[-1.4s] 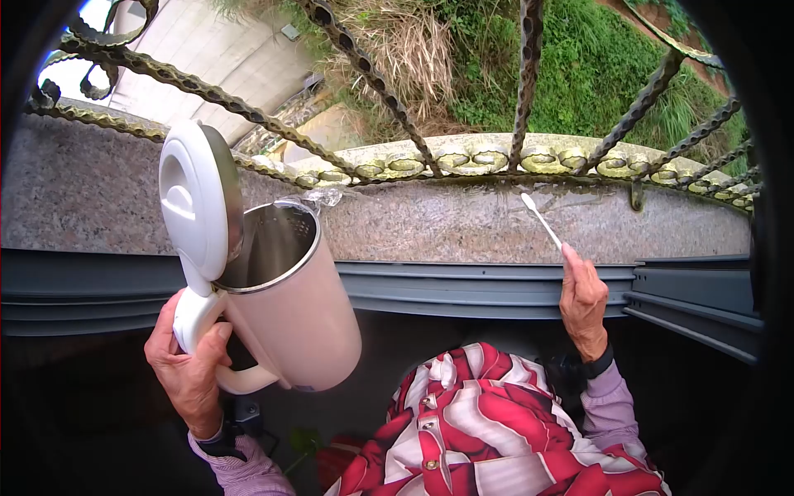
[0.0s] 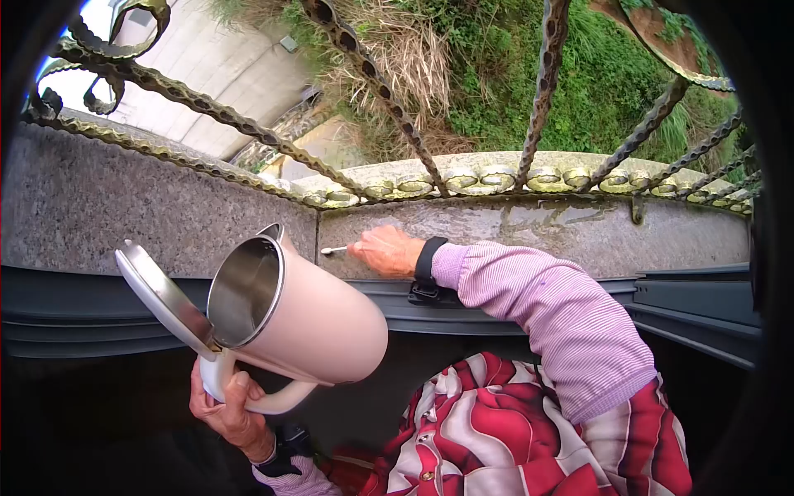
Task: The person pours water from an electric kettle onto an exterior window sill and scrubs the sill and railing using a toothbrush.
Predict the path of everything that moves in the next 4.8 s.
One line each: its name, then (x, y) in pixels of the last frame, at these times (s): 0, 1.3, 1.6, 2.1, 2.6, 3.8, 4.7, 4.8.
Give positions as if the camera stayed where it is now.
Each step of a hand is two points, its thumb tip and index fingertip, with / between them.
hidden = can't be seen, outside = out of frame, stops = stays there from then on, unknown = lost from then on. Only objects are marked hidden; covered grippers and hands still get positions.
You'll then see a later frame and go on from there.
pink electric kettle with white lid: (288, 312) (288, 290) (287, 296) (284, 301) (286, 302) (293, 306) (292, 309) (293, 314)
white toothbrush: (339, 249) (351, 211) (342, 212) (419, 219) (493, 217) (586, 221) (629, 218) (607, 222)
left hand: (238, 378)/(215, 346) (250, 359)/(227, 339) (251, 366)/(232, 347) (257, 371)/(224, 353) (256, 372)/(229, 351) (252, 368)/(228, 348) (251, 372)/(235, 358) (255, 377)/(255, 374)
right hand: (365, 255)/(369, 252) (379, 228)/(370, 212) (369, 231)/(362, 214) (457, 245)/(438, 219) (526, 255)/(512, 227) (596, 266)/(595, 236) (619, 245)/(628, 231) (602, 257)/(610, 241)

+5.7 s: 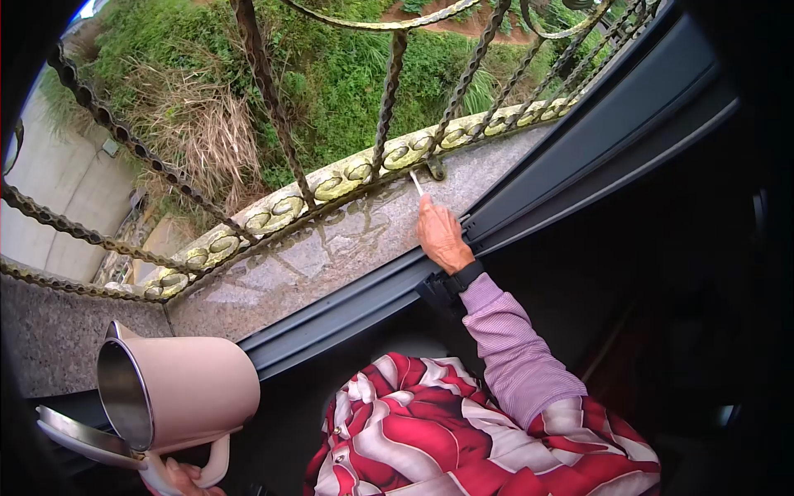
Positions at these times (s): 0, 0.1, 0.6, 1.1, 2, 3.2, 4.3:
pink electric kettle with white lid: (170, 392) (170, 391) (170, 391) (170, 394) (169, 391) (169, 394) (191, 348)
white toothbrush: (418, 185) (416, 183) (379, 200) (410, 192) (351, 224) (336, 209) (351, 248)
left hand: (166, 463)/(148, 450) (170, 461)/(149, 454) (166, 463)/(143, 453) (171, 465)/(146, 455) (163, 466)/(149, 454) (169, 466)/(154, 459) (165, 419)/(125, 390)
right hand: (421, 216)/(428, 200) (414, 215)/(422, 198) (384, 238)/(390, 216) (418, 226)/(425, 207) (388, 251)/(380, 231) (363, 239)/(350, 220) (380, 250)/(370, 258)

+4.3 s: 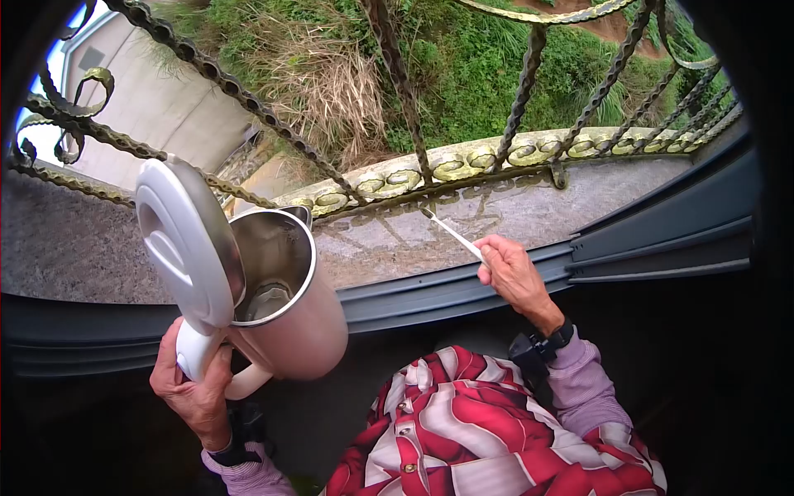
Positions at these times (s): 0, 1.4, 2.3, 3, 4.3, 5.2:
pink electric kettle with white lid: (270, 295) (308, 257) (317, 261) (244, 309) (236, 318) (233, 322)
white toothbrush: (457, 237) (500, 215) (523, 233) (400, 242) (324, 221) (325, 227)
left hand: (223, 351)/(192, 317) (262, 278)/(246, 234) (262, 284)/(247, 240) (198, 363)/(176, 340) (203, 377)/(179, 360) (201, 379)/(187, 368)
right hand: (484, 247)/(472, 252) (526, 236)/(524, 234) (542, 260)/(541, 246) (443, 250)/(427, 244) (353, 243)/(339, 224) (348, 252)/(337, 227)

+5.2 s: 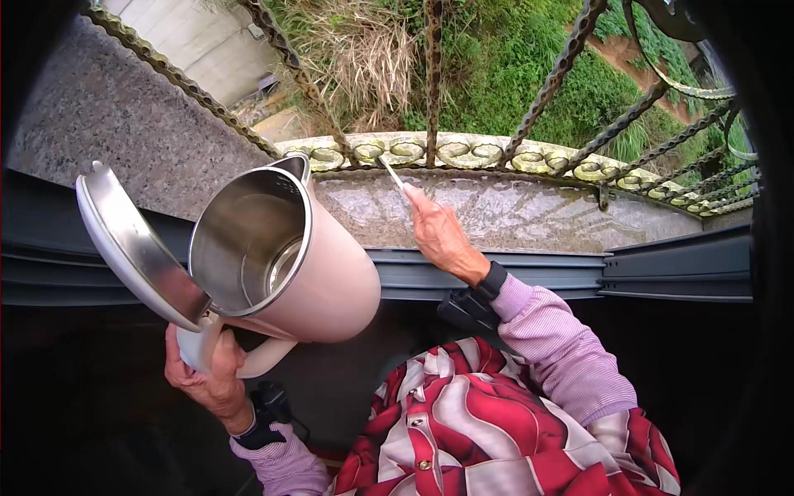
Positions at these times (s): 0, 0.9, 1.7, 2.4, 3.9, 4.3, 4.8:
pink electric kettle with white lid: (280, 260) (283, 262) (280, 263) (282, 262) (287, 255) (318, 229) (349, 196)
white toothbrush: (396, 177) (399, 179) (409, 175) (428, 171) (444, 165) (433, 151) (436, 152)
left hand: (219, 333)/(198, 314) (223, 335)/(193, 310) (220, 336)/(192, 309) (222, 335)/(191, 307) (222, 324)/(192, 283) (255, 276)/(219, 229) (294, 223)/(264, 174)
right hand: (415, 211)/(409, 180) (433, 225)/(423, 194) (437, 217)/(428, 187) (457, 207)/(446, 183) (475, 209)/(468, 187) (468, 196)/(457, 171) (470, 197)/(461, 168)

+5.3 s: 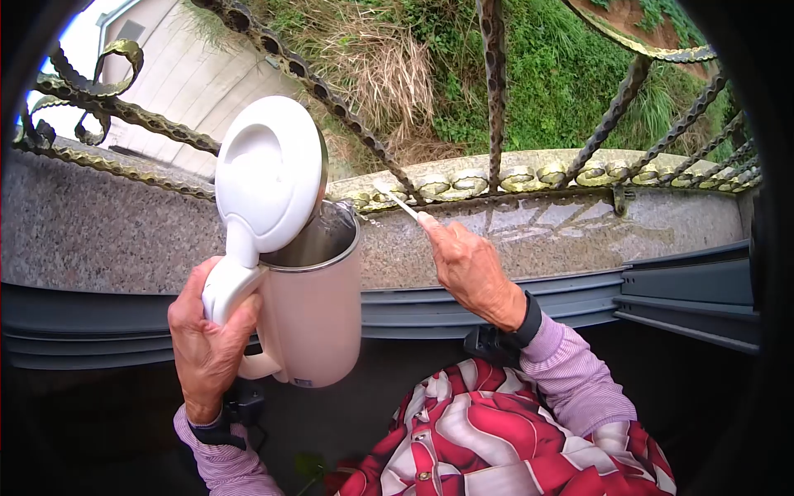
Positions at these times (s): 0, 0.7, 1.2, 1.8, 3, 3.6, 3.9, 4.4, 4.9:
pink electric kettle with white lid: (301, 279) (288, 302) (273, 315) (270, 317) (277, 317) (276, 319) (272, 319) (262, 328) (262, 336)
white toothbrush: (399, 203) (409, 231) (357, 208) (370, 223) (370, 226) (353, 232) (355, 231) (359, 225) (403, 218)
left hand: (251, 301)/(236, 268) (236, 335)/(214, 306) (232, 356)/(208, 333) stops
right hand: (442, 242)/(427, 215) (441, 265)/(424, 239) (402, 246)/(384, 220) (400, 248)/(393, 231) (390, 262)/(386, 229) (363, 254)/(361, 234) (367, 240)/(360, 239) (385, 257)/(379, 235) (429, 253)/(424, 223)

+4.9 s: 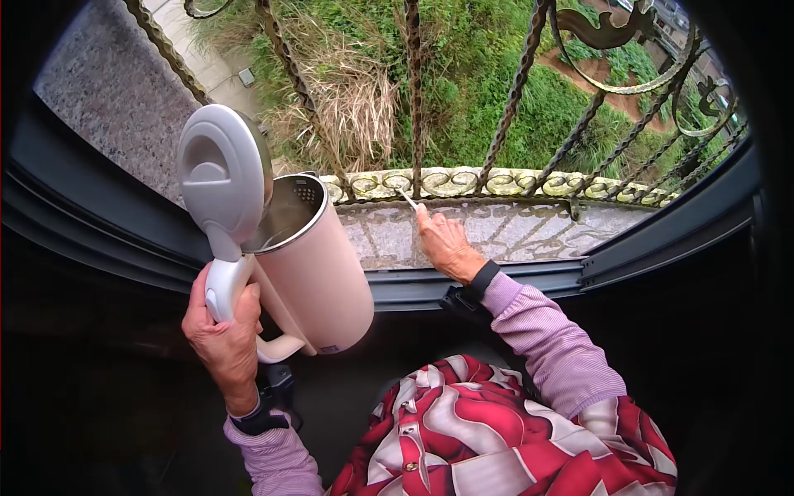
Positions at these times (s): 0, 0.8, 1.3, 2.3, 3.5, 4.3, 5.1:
white toothbrush: (409, 200) (387, 205) (446, 222) (462, 210) (457, 195) (484, 182) (448, 205)
right hand: (430, 231)/(426, 206) (414, 237)/(407, 220) (471, 253)/(464, 236) (475, 224)/(475, 212) (471, 227)/(469, 209) (500, 221)/(501, 208) (460, 227)/(458, 219)

